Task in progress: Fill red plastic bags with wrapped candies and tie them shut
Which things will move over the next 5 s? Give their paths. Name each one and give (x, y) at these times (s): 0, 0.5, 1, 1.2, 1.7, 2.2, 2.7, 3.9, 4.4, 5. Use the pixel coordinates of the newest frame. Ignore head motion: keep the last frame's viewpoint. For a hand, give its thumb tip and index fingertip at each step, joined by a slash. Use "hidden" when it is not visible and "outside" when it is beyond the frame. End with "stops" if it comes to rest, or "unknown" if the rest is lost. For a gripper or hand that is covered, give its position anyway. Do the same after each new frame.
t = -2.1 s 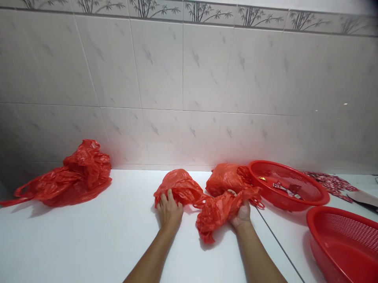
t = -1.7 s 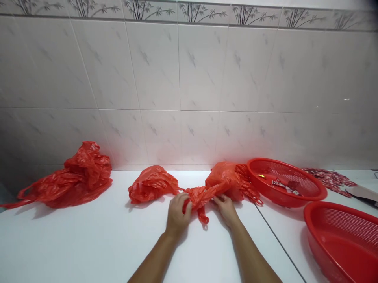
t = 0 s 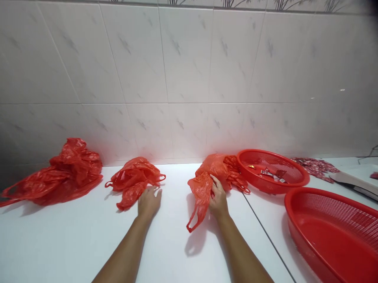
red plastic bag: (201, 193) (193, 192) (181, 190) (184, 190) (188, 190) (188, 192) (200, 203) (186, 203) (192, 205) (187, 206)
small crumpled red plastic bag: (132, 195) (121, 197) stops
left hand: (162, 190)/(161, 191) (191, 205)/(189, 189) (157, 192)/(157, 182) (169, 192)/(166, 183) (167, 203)/(165, 183) (168, 207)/(176, 184) (188, 214)/(194, 207) (174, 211)/(171, 200) (186, 212)/(188, 208) (185, 221)/(181, 212)
right hand: (206, 190)/(203, 179) (196, 199)/(191, 194) (200, 194)/(202, 186) (198, 197)/(202, 181) (210, 186)/(212, 183) (199, 196)/(199, 190) (209, 188)/(205, 190) (191, 210)/(192, 197) (194, 234)/(198, 196) (195, 209)/(194, 206)

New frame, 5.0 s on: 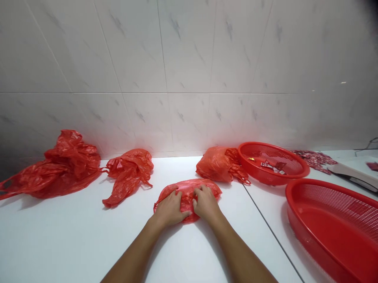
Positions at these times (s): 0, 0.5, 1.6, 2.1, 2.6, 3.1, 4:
red plastic bag: (188, 197) (194, 202) (190, 200) (190, 204) (196, 197) (197, 198) (196, 195)
left hand: (187, 212)/(183, 204) (191, 208)/(194, 199) (184, 202)/(182, 195) (190, 209)/(185, 192) (198, 205)/(194, 193) unknown
right hand: (196, 201)/(195, 197) (197, 214)/(200, 192) (201, 208)/(196, 192) (197, 196)/(197, 189) unknown

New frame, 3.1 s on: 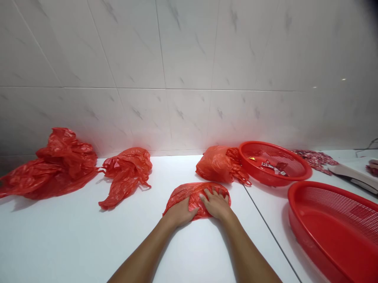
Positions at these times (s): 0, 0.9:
right hand: (201, 194)/(205, 188) (234, 166)/(232, 166)

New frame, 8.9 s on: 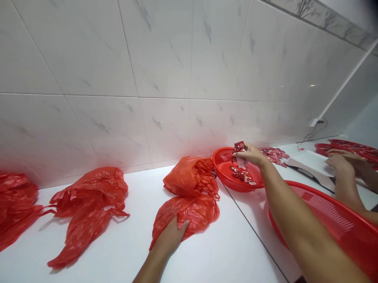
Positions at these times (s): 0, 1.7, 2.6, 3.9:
handful of wrapped candies: (239, 149) (190, 215) stops

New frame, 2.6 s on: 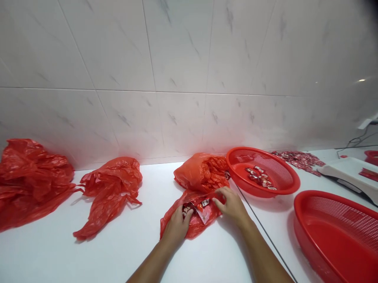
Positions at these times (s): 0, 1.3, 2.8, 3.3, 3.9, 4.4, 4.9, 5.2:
red plastic bag: (193, 213) (193, 214) (200, 217) (199, 217) (198, 219) (202, 223) (189, 241) (200, 274)
large red plastic basket: (341, 237) (341, 237) hidden (363, 244) stops
left hand: (190, 208)/(190, 210) (190, 217)/(189, 214) (180, 224)/(170, 201) (176, 225)/(164, 202) (169, 224)/(163, 203) (177, 222)/(175, 211) (153, 189)/(129, 154) (143, 192)/(122, 160)
right hand: (215, 200)/(214, 195) (218, 199)/(221, 190) unknown

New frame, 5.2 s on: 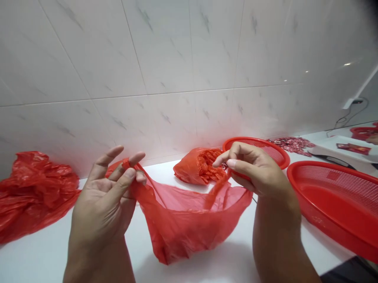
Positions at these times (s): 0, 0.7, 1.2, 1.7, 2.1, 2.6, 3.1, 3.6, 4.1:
red plastic bag: (189, 221) (192, 198) (204, 203) (194, 204) (195, 205) (192, 215) (202, 210) (194, 198) (193, 216)
left hand: (140, 169)/(121, 148) (160, 170)/(154, 160) (178, 175)/(180, 173) (178, 173)/(179, 169) (183, 175)/(185, 169) (186, 176)/(188, 172) (188, 177)/(189, 174) (196, 192)/(190, 171) (189, 176)/(195, 169)
right hand: (227, 163)/(236, 166) (225, 158)/(224, 161) (203, 156)/(206, 163) (195, 162)/(188, 160) (183, 166)/(185, 175) (180, 198)/(190, 197) (188, 168)/(194, 189) (190, 164)/(189, 175) (204, 179)/(197, 185)

